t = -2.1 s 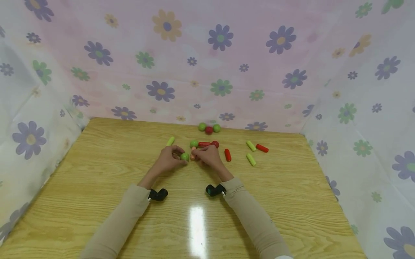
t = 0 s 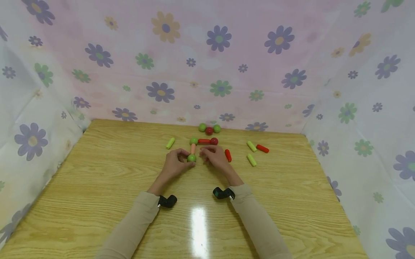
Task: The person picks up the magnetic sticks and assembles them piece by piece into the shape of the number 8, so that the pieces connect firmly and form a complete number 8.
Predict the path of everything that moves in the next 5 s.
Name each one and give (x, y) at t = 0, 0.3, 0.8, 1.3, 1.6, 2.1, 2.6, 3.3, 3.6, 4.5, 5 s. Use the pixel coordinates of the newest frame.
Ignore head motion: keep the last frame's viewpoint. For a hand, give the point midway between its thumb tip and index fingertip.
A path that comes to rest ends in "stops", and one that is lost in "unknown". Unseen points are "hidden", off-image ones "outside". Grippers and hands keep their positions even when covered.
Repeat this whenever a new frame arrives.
red magnetic stick: (228, 155) (228, 155) (228, 155) (228, 153) (227, 152) (228, 151) (221, 148) (209, 155) (206, 156) (204, 157) (203, 157)
right hand: (205, 149) (220, 144) (234, 152) (232, 155) (232, 155) (233, 154) (226, 151) (216, 156) (213, 157) stops

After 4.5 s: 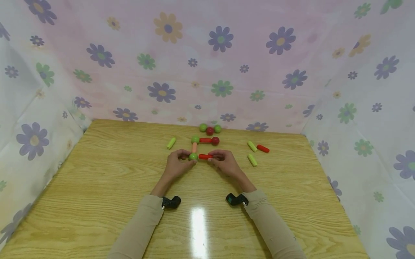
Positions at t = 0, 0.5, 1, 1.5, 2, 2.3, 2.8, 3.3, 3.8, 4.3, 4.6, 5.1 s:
green magnetic ball: (218, 129) (218, 129) (218, 129) (218, 129) (218, 129) (218, 129) (220, 130) (226, 131) (227, 136) (223, 141) (219, 148) (218, 155)
right hand: (212, 158) (211, 157) (212, 158) (217, 152) (225, 132) (220, 126) (222, 130) (230, 130) (234, 133) (229, 139) (226, 146) (224, 153)

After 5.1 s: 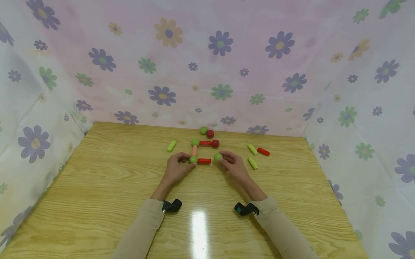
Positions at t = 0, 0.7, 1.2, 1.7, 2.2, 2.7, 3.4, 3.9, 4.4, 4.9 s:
yellow-green magnetic stick: (253, 163) (253, 163) (253, 163) (253, 163) (253, 163) (253, 163) (253, 163) (251, 161) (249, 160) (241, 154)
right hand: (224, 156) (223, 159) (223, 159) (222, 160) (221, 159) (226, 157) (254, 155) (255, 162) (254, 163) (246, 154)

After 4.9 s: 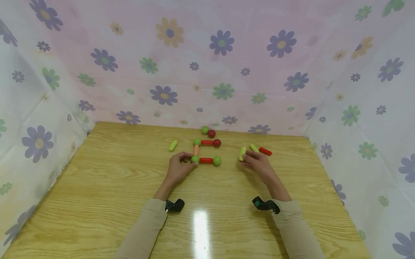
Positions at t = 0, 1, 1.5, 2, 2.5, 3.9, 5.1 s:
yellow-green magnetic stick: (243, 153) (225, 157) (224, 151) (222, 147) (219, 148) stops
right hand: (248, 154) (231, 157) (228, 152) (226, 148) (224, 148) (222, 149) (221, 151)

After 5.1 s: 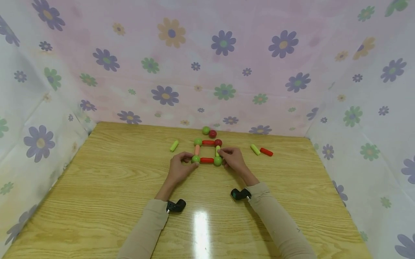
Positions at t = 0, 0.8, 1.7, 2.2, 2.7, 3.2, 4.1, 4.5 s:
yellow-green magnetic stick: (174, 145) (174, 145) (174, 145) (175, 144) (174, 145) (181, 152) (195, 171) (197, 170)
left hand: (200, 161) (199, 159) (177, 149) (179, 145) (179, 146) (184, 154) (198, 170) (199, 169)

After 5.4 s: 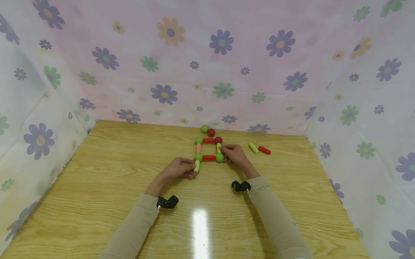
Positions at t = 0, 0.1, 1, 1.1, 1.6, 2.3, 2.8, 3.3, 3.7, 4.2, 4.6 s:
green magnetic ball: (205, 129) (205, 129) (205, 129) (205, 129) (205, 129) (205, 129) (205, 129) (205, 129) (194, 128) (185, 134) (182, 146)
left hand: (199, 165) (199, 165) (198, 166) (197, 164) (193, 144) (201, 129) (208, 127) (211, 130) (202, 128) (191, 133) (188, 145)

